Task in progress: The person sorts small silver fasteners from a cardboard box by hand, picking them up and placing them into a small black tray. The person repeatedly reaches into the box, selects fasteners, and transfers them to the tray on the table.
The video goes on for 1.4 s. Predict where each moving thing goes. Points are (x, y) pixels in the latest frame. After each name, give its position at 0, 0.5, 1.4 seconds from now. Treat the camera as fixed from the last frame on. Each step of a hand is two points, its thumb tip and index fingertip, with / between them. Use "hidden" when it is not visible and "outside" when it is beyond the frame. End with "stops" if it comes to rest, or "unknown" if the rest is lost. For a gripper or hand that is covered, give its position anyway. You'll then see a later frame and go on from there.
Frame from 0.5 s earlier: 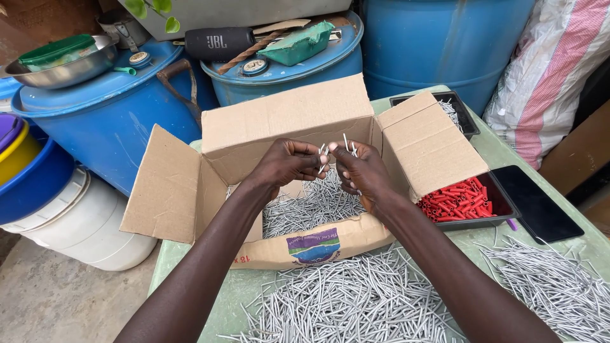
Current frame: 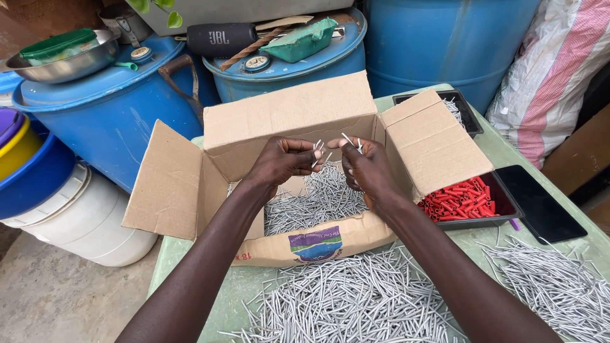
bunch of silver fasteners: (354, 144) (348, 146) (353, 166)
left hand: (321, 156)/(322, 150) (330, 164)/(332, 158) (345, 148)/(353, 129)
right hand: (341, 143)/(330, 146) (337, 143)/(327, 148) (357, 137)/(338, 147)

